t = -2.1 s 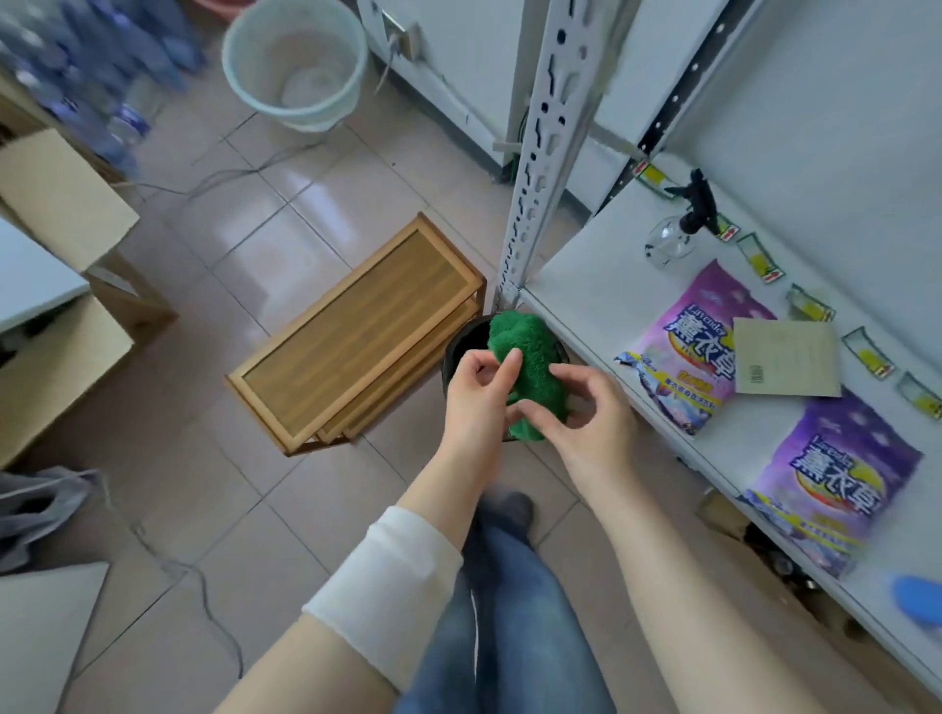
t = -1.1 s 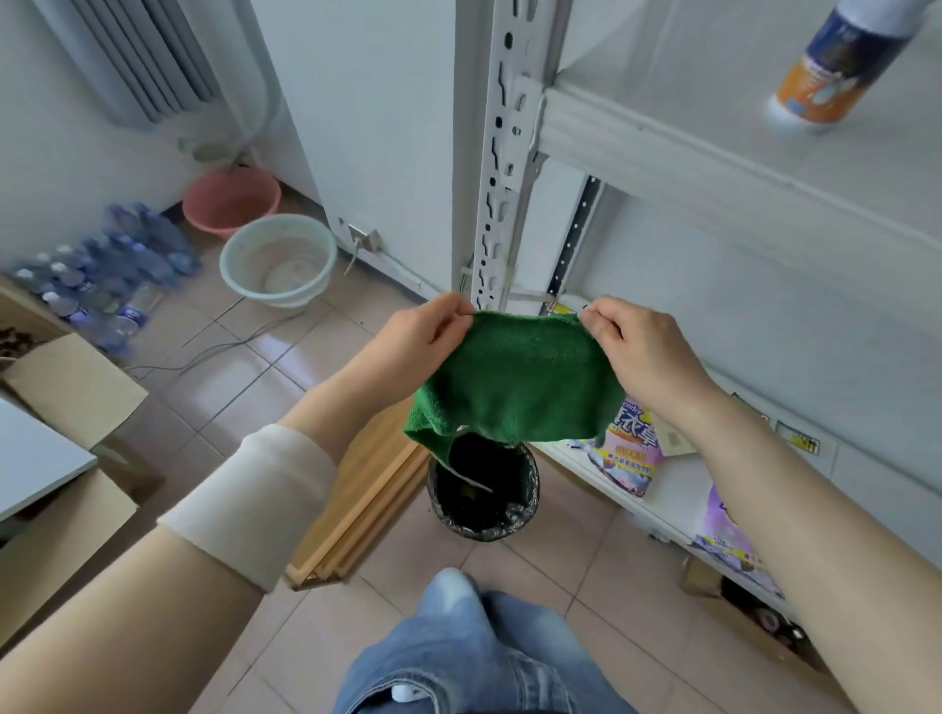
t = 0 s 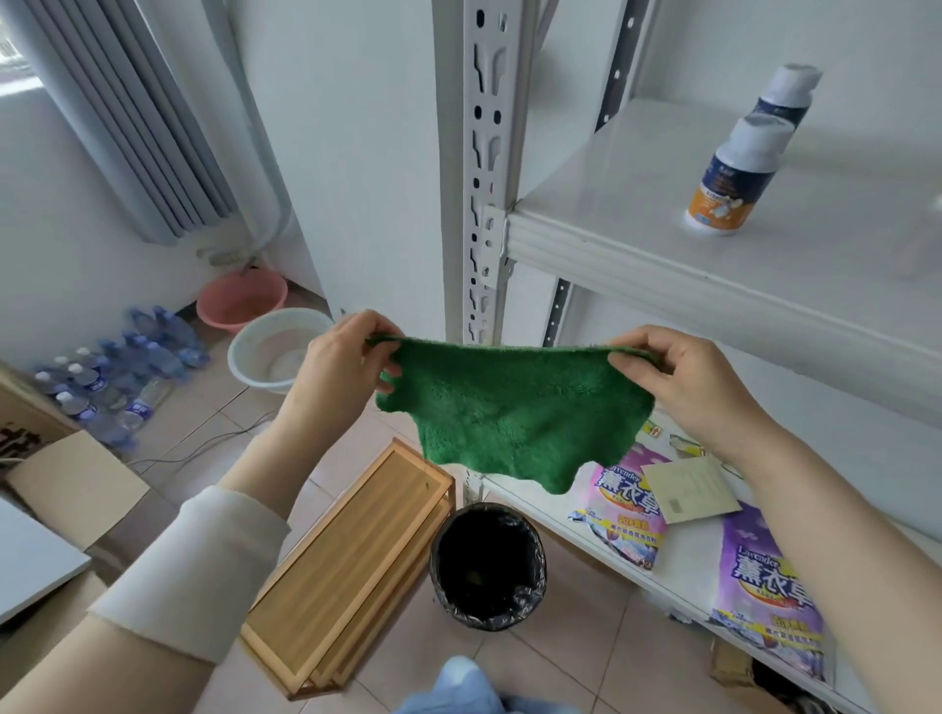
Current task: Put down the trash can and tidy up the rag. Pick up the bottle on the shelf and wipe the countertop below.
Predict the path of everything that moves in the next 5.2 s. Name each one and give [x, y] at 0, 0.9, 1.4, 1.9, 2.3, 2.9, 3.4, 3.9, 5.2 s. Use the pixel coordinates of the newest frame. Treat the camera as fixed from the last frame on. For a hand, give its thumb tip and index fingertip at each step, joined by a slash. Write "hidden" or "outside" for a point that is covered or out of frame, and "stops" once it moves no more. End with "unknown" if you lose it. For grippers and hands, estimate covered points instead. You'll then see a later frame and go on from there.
green rag: [515, 409] [532, 404] [572, 359] [790, 260] outside [871, 258] [821, 258] [854, 200] [677, 163]
white bottle with blue and orange label: [784, 97] [784, 97] [784, 97] [784, 97] [784, 97] [784, 97] [784, 97] [784, 97] [716, 5]
white bottle with blue and orange label: [736, 177] [736, 177] [736, 177] [736, 177] [736, 177] [736, 177] [736, 177] [750, 196] [749, 202]
left hand: [387, 338]/[398, 339] [525, 347]/[500, 348] [498, 281]/[484, 284] [768, 42]/outside outside [898, 94]/[905, 70] [829, 116]/[855, 90] [801, 177]/[827, 123] outside
right hand: [600, 356]/[599, 355] [542, 318]/[546, 318] [629, 286]/[636, 267] outside outside outside [793, 245]/[816, 207] [811, 186]/[823, 168] [658, 167]/[636, 139]

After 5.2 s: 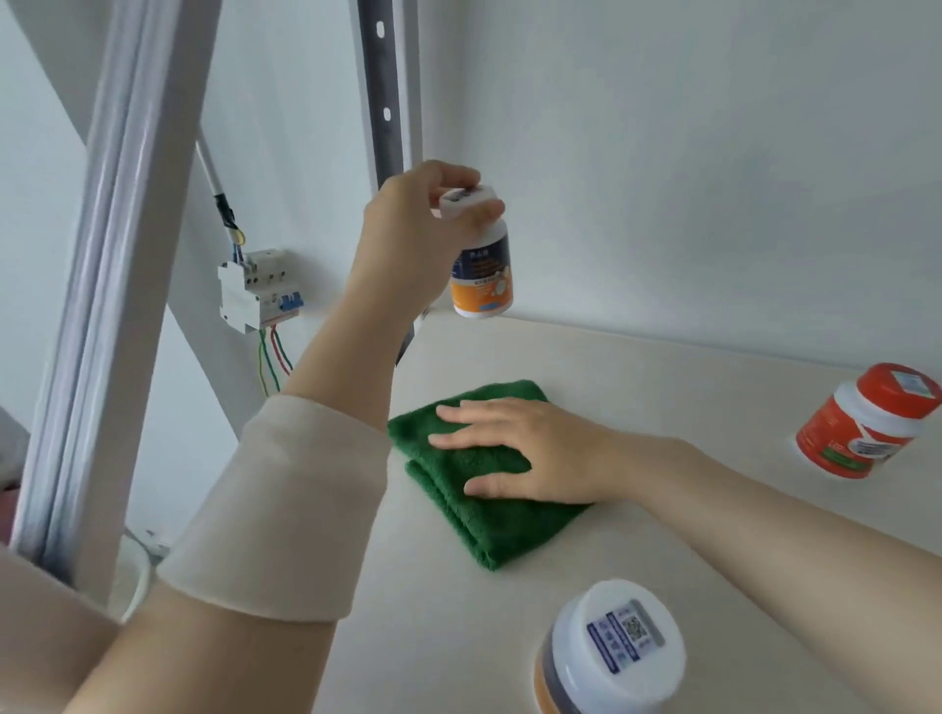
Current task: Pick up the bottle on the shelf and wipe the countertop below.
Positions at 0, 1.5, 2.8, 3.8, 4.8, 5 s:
green rag: [486, 471] [752, 576] [688, 686] outside [780, 687] [785, 684]
white bottle with blue and orange label: [478, 256] [581, 406] [587, 426] stops
white bottle with blue and orange label: [606, 655] [606, 655] [396, 462] [546, 598] [525, 653] [525, 653]
left hand: [493, 190]/[481, 168] [615, 374]/[607, 335] [385, 451]/[387, 389] [597, 642]/[634, 599] outside outside
right hand: [461, 480]/[424, 429] [679, 540]/[684, 470] [599, 639]/[602, 538] [664, 701]/[641, 588] [725, 644]/[686, 520] [813, 662]/[699, 546]

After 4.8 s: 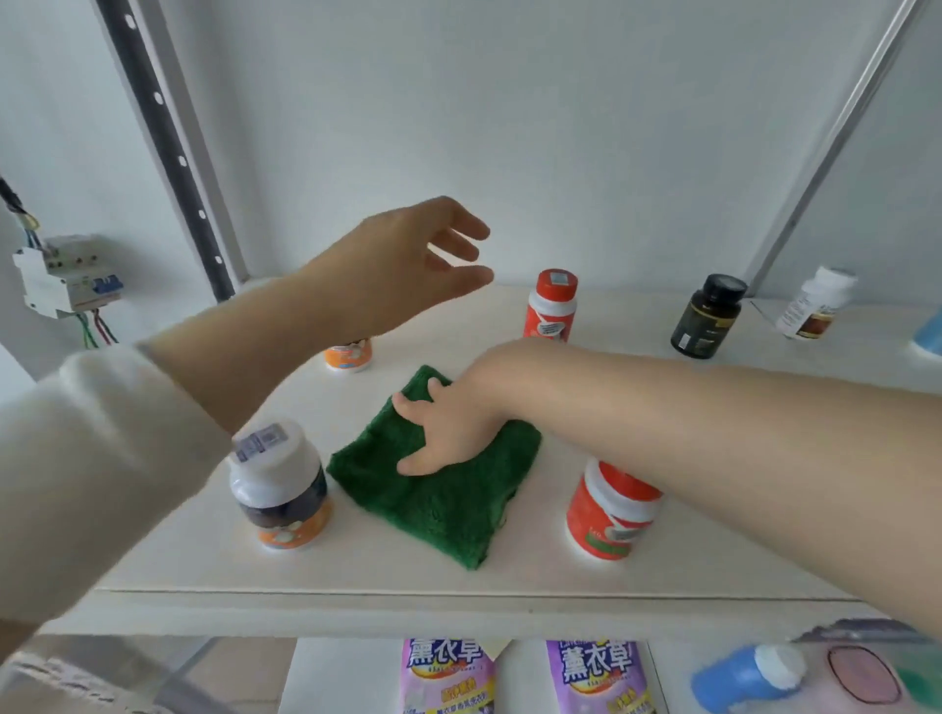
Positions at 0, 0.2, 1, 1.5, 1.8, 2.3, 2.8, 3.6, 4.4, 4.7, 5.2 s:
green rag: [439, 468] [442, 469] [513, 417] [534, 343] [558, 319] [625, 394] [623, 385] [595, 388] [613, 379] [638, 366] [641, 435]
red-capped bottle with red label: [551, 306] [551, 306] [529, 260] [507, 255] [518, 272] [535, 292] [531, 281] [514, 280] [530, 287] [538, 284] [538, 284]
red-capped bottle with red label: [614, 508] [614, 508] [614, 508] [614, 508] [614, 508] [614, 508] [614, 508] [614, 508] [614, 508] [614, 508] [603, 482]
left hand: [492, 267]/[493, 233] [563, 273]/[566, 234] [543, 251]/[548, 227] [522, 239]/[524, 217] [535, 256]/[535, 233] [551, 277]/[554, 254] [547, 265]/[546, 242] [529, 265]/[529, 244] [554, 273]/[540, 233] [673, 238]/[649, 227] [691, 504]/[645, 445]
right hand: [396, 446]/[405, 388] [457, 448]/[411, 403] [544, 430]/[487, 393] [545, 367]/[511, 335] [546, 338]/[541, 305] [608, 397]/[592, 359] [599, 387]/[565, 354] [568, 385]/[521, 362] [578, 374]/[541, 346] [618, 336]/[582, 313] [597, 408]/[563, 388]

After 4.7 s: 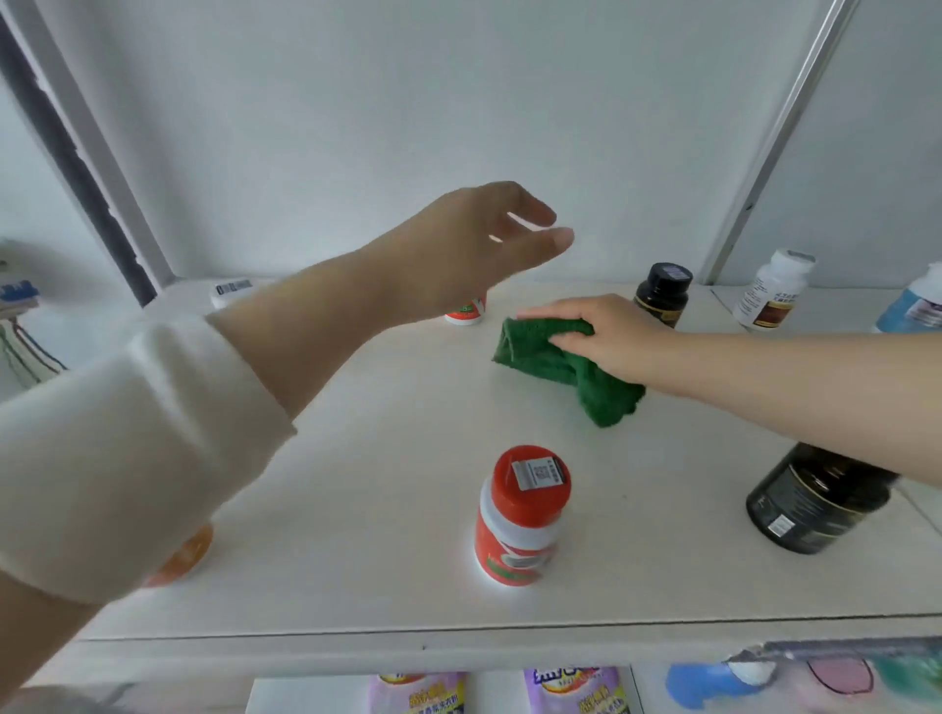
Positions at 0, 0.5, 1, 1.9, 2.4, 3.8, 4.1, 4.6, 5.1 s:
green rag: [571, 365] [575, 440] [626, 416] [581, 466] outside [722, 405] [754, 468] [708, 482] [816, 426]
red-capped bottle with red label: [521, 515] [506, 500] [404, 469] [373, 473] [445, 483] [616, 515] stops
black bottle with gold label: [817, 498] [817, 498] [817, 498] [817, 498] [817, 498] [695, 364] [655, 360] [632, 339] [706, 368]
left hand: [575, 225]/[560, 213] [576, 535]/[540, 463] [442, 462]/[425, 407] [398, 443]/[383, 407] [479, 458]/[463, 423] [790, 326]/[746, 288] [741, 319]/[711, 280] [716, 287]/[700, 259] [836, 327]/[777, 292]
right hand: [549, 333]/[512, 309] [526, 412]/[492, 391] [629, 364]/[608, 325] [541, 440]/[520, 390] [572, 650]/[501, 663] [702, 379]/[688, 336] [717, 435]/[679, 398] [660, 462]/[625, 454] [800, 393]/[763, 358]

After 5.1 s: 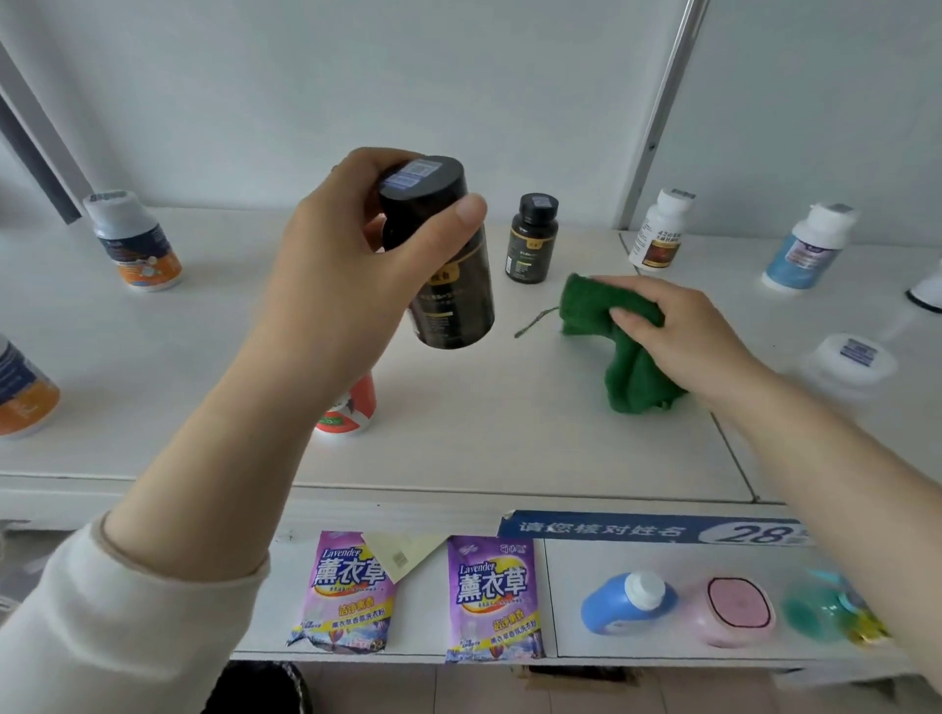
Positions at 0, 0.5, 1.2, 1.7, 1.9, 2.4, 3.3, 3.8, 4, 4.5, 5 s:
green rag: [621, 339] [546, 396] [642, 467] [664, 319] [644, 278] [569, 260] [473, 268] [477, 273] [542, 298] [633, 289] [646, 404]
black bottle with gold label: [440, 253] [411, 254] [489, 308] [577, 397] [584, 393] stops
black bottle with gold label: [531, 238] [531, 238] [531, 238] [531, 238] [531, 238] [502, 142] [454, 99] [469, 113] [498, 141] [536, 240] [541, 253]
left hand: [473, 193]/[453, 168] [440, 192]/[423, 163] [535, 267]/[511, 241] [680, 396]/[614, 309] [618, 190]/[597, 131] [531, 116]/[536, 90] [479, 60]/[476, 37] [496, 78]/[496, 49] [528, 112]/[531, 85] [562, 232]/[571, 203] [648, 192]/[629, 153]
right hand: [610, 308]/[579, 274] [526, 354]/[492, 321] [605, 419]/[583, 405] [682, 271]/[674, 240] [664, 236]/[654, 209] [551, 224]/[557, 206] [444, 264]/[419, 249] [446, 270]/[423, 257] [506, 283]/[498, 280] [628, 248]/[621, 231] [615, 350]/[600, 334]

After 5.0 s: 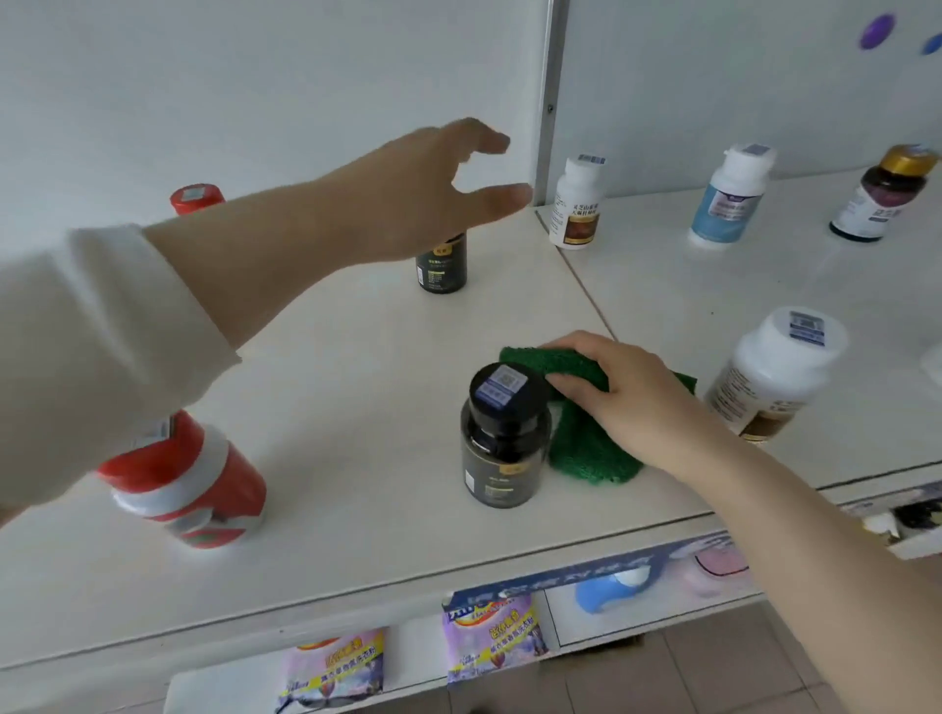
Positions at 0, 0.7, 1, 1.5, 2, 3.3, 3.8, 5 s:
green rag: [589, 415] [495, 513] [518, 467] [436, 580] outside [758, 391] [678, 331] outside
black bottle with gold label: [505, 434] [297, 387] [241, 454] [167, 494] [569, 432] [565, 441] stops
white bottle with brown label: [773, 374] [773, 374] [773, 374] [773, 374] [773, 374] [695, 189] [692, 182] [739, 354]
left hand: [540, 176]/[516, 128] [344, 328]/[334, 232] [238, 378]/[231, 297] [103, 429]/[85, 372] [629, 398]/[635, 340] [750, 135]/[710, 103] [749, 126]/[701, 99] [811, 332]/[756, 284]
right hand: [545, 361]/[526, 342] [435, 490]/[410, 433] [477, 418]/[453, 403] [365, 566]/[314, 529] [905, 499]/[906, 506] [700, 367]/[658, 334] [639, 317]/[601, 286] [906, 385]/[908, 370]

